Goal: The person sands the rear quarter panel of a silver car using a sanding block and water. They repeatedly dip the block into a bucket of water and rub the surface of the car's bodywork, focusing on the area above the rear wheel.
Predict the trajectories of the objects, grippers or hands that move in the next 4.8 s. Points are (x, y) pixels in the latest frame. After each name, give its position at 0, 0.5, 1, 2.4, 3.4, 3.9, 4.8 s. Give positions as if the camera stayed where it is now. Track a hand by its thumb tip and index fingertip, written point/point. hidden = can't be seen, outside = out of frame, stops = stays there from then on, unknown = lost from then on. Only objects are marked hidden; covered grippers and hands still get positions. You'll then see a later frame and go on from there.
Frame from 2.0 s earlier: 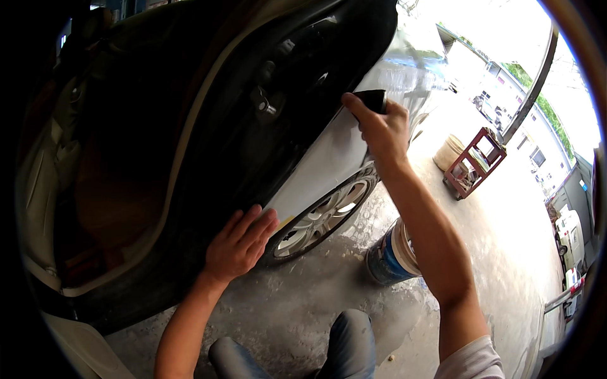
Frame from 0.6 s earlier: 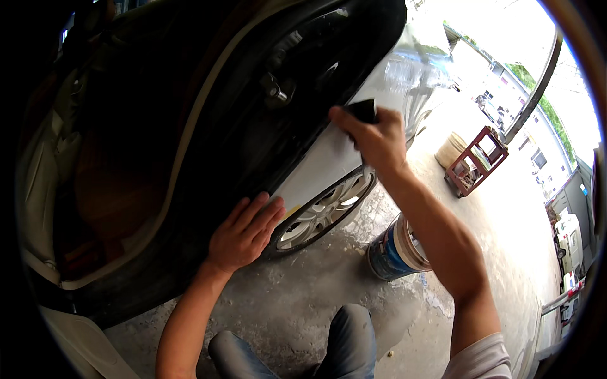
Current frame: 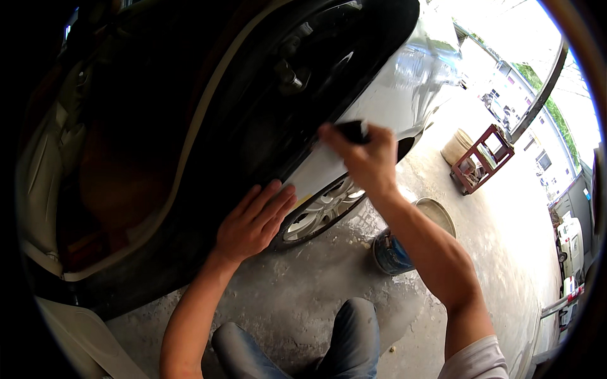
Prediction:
black sanding block with sandpaper: (352, 132) (342, 150) (331, 149) (286, 201) (383, 99) (409, 63) (404, 132)
left hand: (277, 214)/(292, 195) (282, 212)/(293, 189) (263, 230)/(266, 211) (237, 268)/(231, 249) unknown
right hand: (324, 129)/(334, 144) (317, 135)/(329, 151) (305, 147)/(321, 169) (262, 190)/(272, 209) (360, 85)/(362, 106) (389, 49)/(390, 72) (394, 121)/(388, 135)

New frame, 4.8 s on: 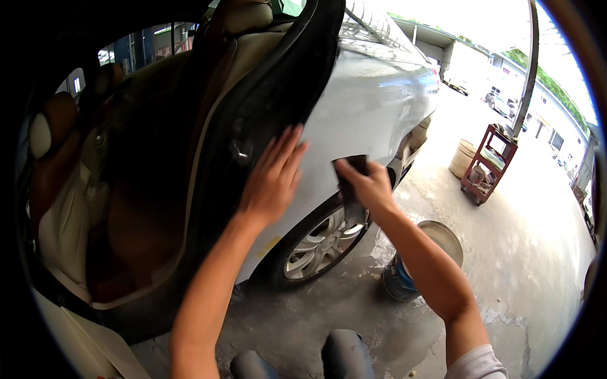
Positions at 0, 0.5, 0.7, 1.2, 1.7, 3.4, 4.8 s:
black sanding block with sandpaper: (353, 169) (344, 100) (331, 126) (341, 111) (313, 164) (350, 91) (364, 47)
left hand: (297, 170)/(306, 140) (291, 186)/(300, 157) (292, 189)/(300, 160) (294, 189)/(300, 162) (284, 203)/(290, 181) (261, 239)/(264, 226) (324, 129)/(332, 104)
right hand: (338, 162)/(340, 175) (322, 95)/(332, 112) (310, 119)/(323, 129) (316, 105)/(335, 113) (290, 159)/(308, 165) (328, 85)/(346, 93) (340, 51)/(354, 60)

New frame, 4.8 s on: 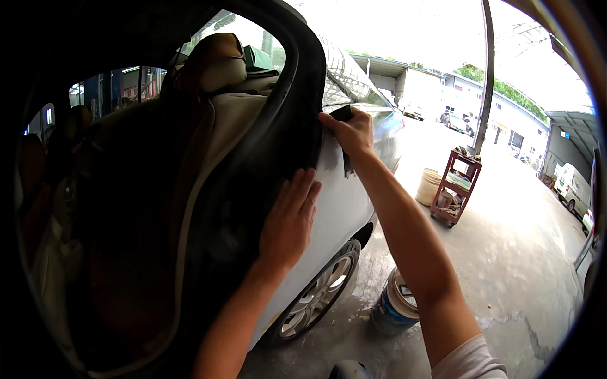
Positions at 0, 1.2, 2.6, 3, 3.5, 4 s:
black sanding block with sandpaper: (341, 116) (335, 142) (330, 168) (325, 170) (332, 136) (330, 127)
left hand: (310, 209)/(317, 184) (300, 222)/(309, 198) (299, 230)/(306, 208) (297, 231)/(304, 208) stops
right hand: (318, 121)/(331, 129) (312, 147)/(326, 153) (308, 172)/(321, 173) (306, 171)/(320, 172) (311, 136)/(328, 140) (310, 129)/(325, 132)

